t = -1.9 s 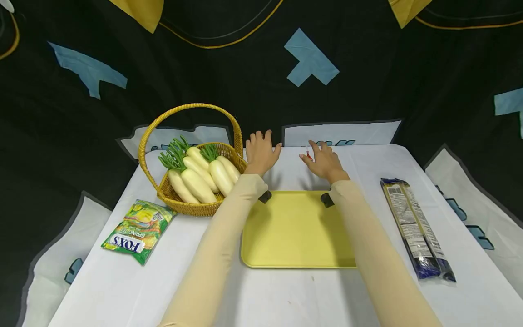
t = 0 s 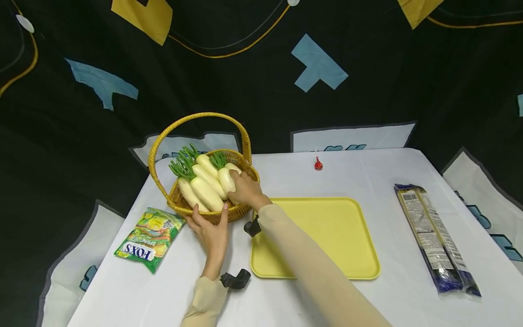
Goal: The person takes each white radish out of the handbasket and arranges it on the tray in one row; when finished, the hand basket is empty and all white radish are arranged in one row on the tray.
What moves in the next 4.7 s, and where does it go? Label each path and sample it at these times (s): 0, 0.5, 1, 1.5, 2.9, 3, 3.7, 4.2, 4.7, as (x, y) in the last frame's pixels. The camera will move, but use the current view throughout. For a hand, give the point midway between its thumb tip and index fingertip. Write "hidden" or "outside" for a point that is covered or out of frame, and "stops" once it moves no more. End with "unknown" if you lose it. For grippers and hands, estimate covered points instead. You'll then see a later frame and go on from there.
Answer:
white radish with green top: (228, 182) (227, 182) (228, 183) (230, 180) (269, 234) (266, 236) (261, 240) stops
right hand: (223, 181) (221, 183) (218, 183) (221, 173) (264, 221) (261, 224) (254, 227) (254, 225) (257, 211)

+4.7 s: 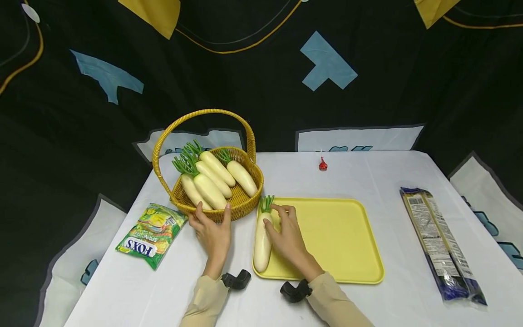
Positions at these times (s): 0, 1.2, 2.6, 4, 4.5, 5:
white radish with green top: (242, 178) (240, 172) (236, 177) (279, 213) (285, 232) (282, 237)
right hand: (261, 211) (233, 166) (229, 172) (278, 206) (282, 225) (279, 231)

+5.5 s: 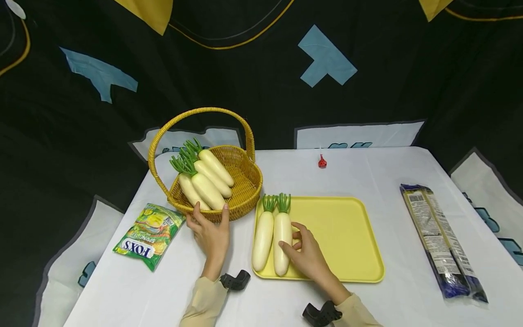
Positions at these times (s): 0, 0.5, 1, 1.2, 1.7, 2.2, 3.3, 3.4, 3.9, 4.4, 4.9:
white radish with green top: (282, 243) (286, 243) (281, 243) (280, 242) (284, 223) stops
right hand: (280, 231) (282, 231) (277, 231) (279, 227) (263, 195) (225, 177) (207, 188) stops

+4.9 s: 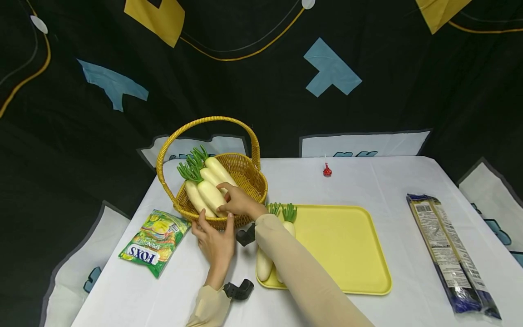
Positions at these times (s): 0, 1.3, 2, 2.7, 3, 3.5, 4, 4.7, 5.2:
white radish with green top: (212, 197) (214, 194) (219, 184) (239, 182) (255, 188) (298, 209) (304, 239) (302, 249) (301, 250)
right hand: (212, 198) (213, 192) (217, 181) (239, 177) (255, 183) (297, 204) (303, 233) stops

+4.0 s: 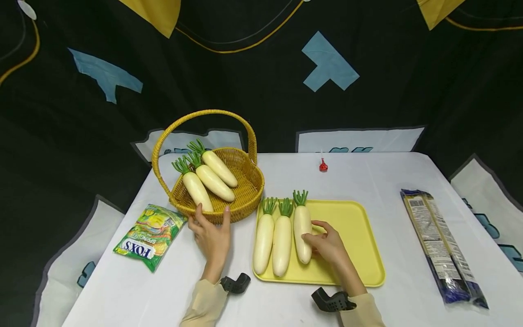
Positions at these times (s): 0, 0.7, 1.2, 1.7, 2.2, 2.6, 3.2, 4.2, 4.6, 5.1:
right hand: (299, 227) (298, 234) (299, 231) (299, 230) (301, 222) (295, 198) (238, 177) (212, 183) stops

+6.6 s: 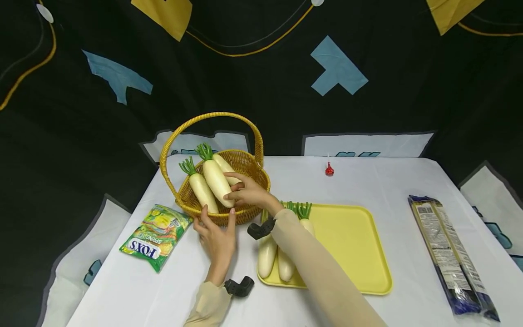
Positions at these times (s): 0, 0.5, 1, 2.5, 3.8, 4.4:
white radish with green top: (218, 183) (243, 182) (300, 209) (331, 252) (329, 239) (329, 239)
right hand: (219, 185) (245, 185) (300, 210) (324, 249) (319, 214) (256, 176)

